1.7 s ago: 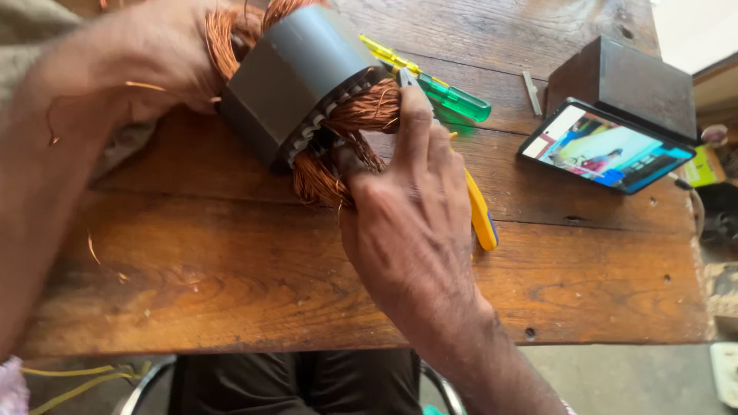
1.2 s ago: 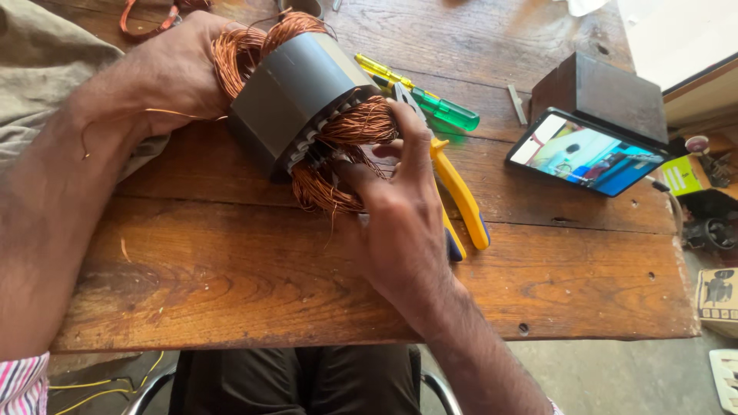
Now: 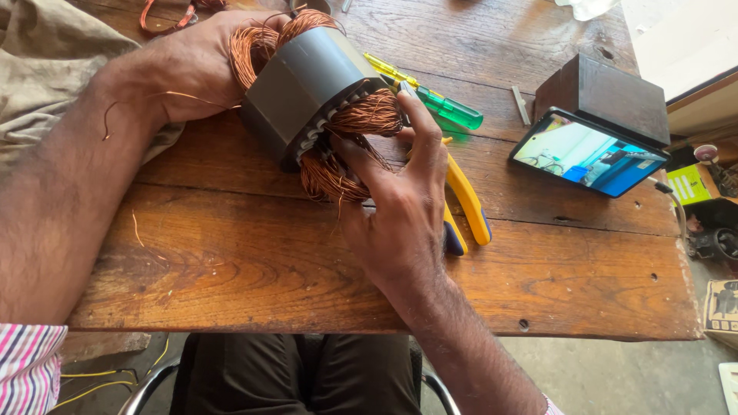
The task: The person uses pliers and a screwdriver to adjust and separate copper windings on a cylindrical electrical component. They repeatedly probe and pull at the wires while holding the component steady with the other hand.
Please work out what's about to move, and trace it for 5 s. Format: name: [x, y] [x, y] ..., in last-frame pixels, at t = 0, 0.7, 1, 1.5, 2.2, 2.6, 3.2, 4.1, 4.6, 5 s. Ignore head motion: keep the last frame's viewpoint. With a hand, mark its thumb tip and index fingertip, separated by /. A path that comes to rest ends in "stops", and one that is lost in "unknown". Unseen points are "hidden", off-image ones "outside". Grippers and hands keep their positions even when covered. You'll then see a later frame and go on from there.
left hand: [297, 91]/[318, 59] [301, 89]/[322, 62] [297, 96]/[320, 58] [300, 91]/[319, 58] [296, 92]/[313, 47] [296, 93]/[311, 54] [300, 92]/[311, 59] [294, 99]/[318, 62] [292, 96]/[303, 64] [293, 98]/[315, 71]
right hand: [355, 195]/[342, 137] [352, 196]/[338, 135] [351, 198]/[343, 131] [356, 198]/[338, 142] [344, 190]/[338, 135] [342, 194]/[340, 135] [351, 198]/[343, 139] [355, 171]/[329, 144] [346, 175]/[339, 145] [360, 185]/[349, 140]

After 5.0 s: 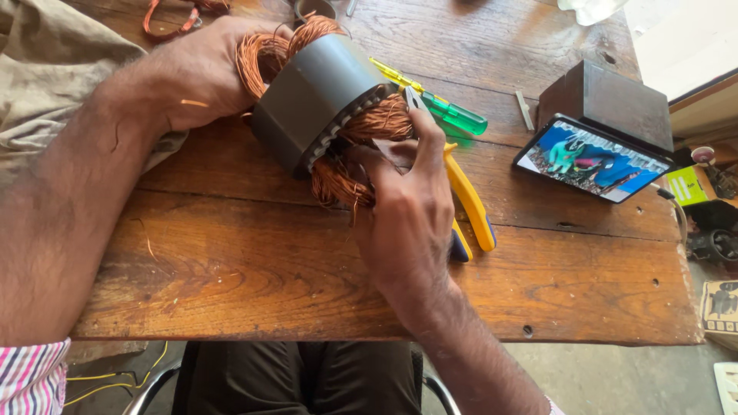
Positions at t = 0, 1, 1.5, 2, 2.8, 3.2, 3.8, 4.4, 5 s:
grey motor stator with copper windings: [322, 104] [316, 110] [319, 107] [313, 114] [308, 116] [312, 112] [316, 110] [313, 113] [310, 113]
left hand: [301, 105]/[323, 78] [297, 99]/[299, 99] [299, 107]/[320, 86] [305, 107]/[327, 94] [298, 110]/[323, 91] [301, 105]/[335, 63] [294, 106]/[310, 98] [294, 104]/[309, 104] [291, 105]/[316, 87]
right hand: [368, 193]/[358, 147] [370, 177]/[367, 139] [369, 188]/[370, 141] [368, 168]/[366, 152] [348, 165]/[358, 174] [366, 155]/[368, 138] [354, 170]/[367, 153] [351, 166]/[346, 160] [342, 156]/[351, 148]

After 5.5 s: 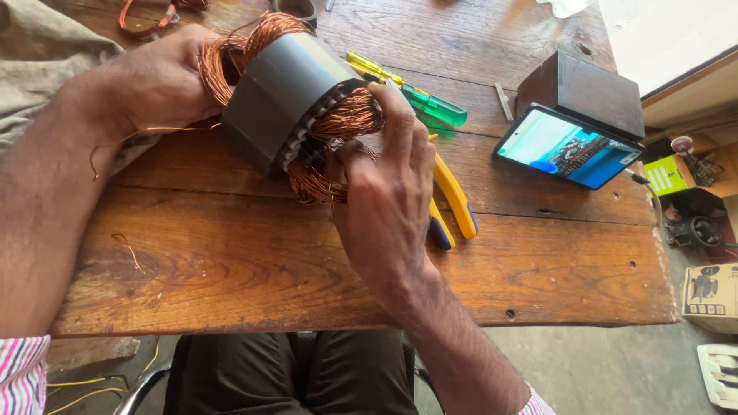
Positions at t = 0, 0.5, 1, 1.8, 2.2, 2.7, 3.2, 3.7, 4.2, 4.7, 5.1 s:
grey motor stator with copper windings: [291, 103] [292, 103] [288, 105] [289, 105] [289, 107] [289, 107] [294, 106] [305, 92] [304, 89] [296, 91] [301, 96]
left hand: [267, 97]/[288, 91] [272, 96]/[290, 83] [273, 96]/[289, 86] [250, 92]/[256, 98] [250, 95]/[256, 97] [262, 99]/[281, 84] [243, 110]/[244, 98] [206, 128]/[198, 124] [271, 91]/[256, 94] [281, 74]/[266, 86] [274, 74]/[264, 86]
right hand: [334, 163]/[340, 142] [346, 188]/[335, 145] [337, 183]/[332, 149] [346, 191]/[329, 138] [346, 197]/[329, 133] [362, 185]/[332, 141] [345, 196]/[327, 145] [332, 198]/[324, 150] [328, 200]/[327, 153] [326, 185]/[380, 84] [325, 148]/[343, 100]

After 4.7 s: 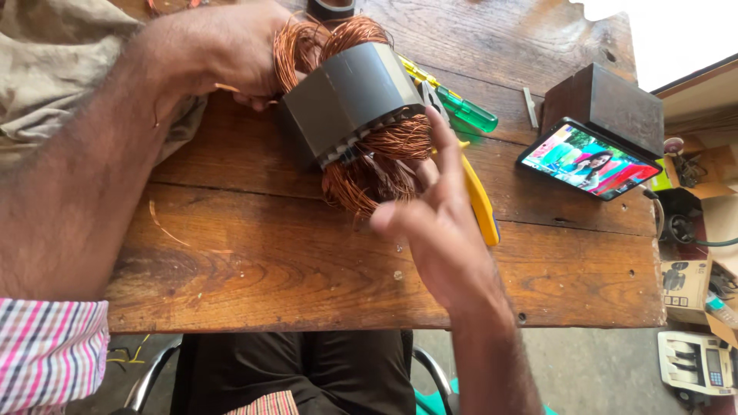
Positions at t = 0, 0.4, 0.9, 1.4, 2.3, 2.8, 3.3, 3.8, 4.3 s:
left hand: [328, 81]/[310, 91] [320, 81]/[307, 91] [318, 79]/[310, 91] [328, 88]/[327, 93] [320, 101]/[345, 68] [337, 117]/[367, 81] [340, 98]/[368, 65] [334, 102]/[374, 58] [331, 92]/[370, 53]
right hand: [386, 213]/[438, 108] [378, 168]/[392, 116] [362, 163]/[367, 124] [362, 164]/[372, 129] [399, 228]/[440, 205] [347, 223]/[384, 167] [354, 221]/[388, 165] [342, 221]/[368, 145] [343, 215]/[373, 154]

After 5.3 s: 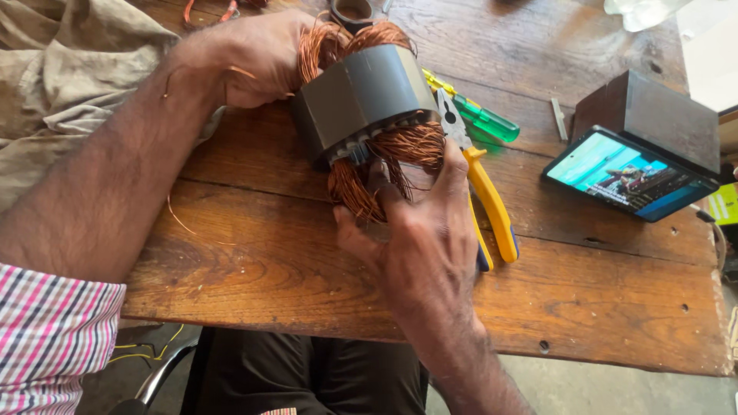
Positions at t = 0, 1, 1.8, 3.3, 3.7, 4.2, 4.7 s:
left hand: [343, 95]/[359, 80] [327, 101]/[339, 89] [326, 104]/[336, 93] [340, 99]/[347, 93] stops
right hand: [343, 217]/[376, 163] [349, 215]/[376, 167] [349, 215]/[376, 167] [344, 218]/[371, 155] [343, 225]/[364, 150] [346, 226]/[364, 147] [359, 224]/[374, 170]

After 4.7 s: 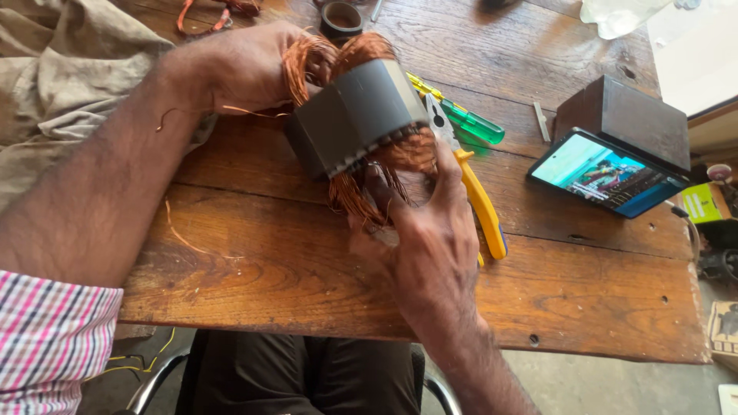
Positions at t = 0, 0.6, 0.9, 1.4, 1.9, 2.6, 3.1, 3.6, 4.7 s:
grey motor stator with copper windings: [355, 119] [360, 112] [354, 106] [347, 111] [344, 113] [340, 115] [348, 112] stops
left hand: [332, 100]/[339, 95] [327, 103]/[341, 96] [332, 98]/[348, 86] [316, 106]/[339, 90] [324, 104]/[339, 92] [322, 106]/[328, 108] [328, 105]/[341, 104] [330, 99]/[321, 106] [326, 100]/[330, 103]
right hand: [354, 223]/[369, 170] [359, 226]/[373, 165] [357, 218]/[376, 160] [352, 216]/[377, 170] [346, 225]/[373, 165] [352, 222]/[381, 157] [357, 218]/[386, 148] [357, 221]/[387, 154] [353, 221]/[380, 161]

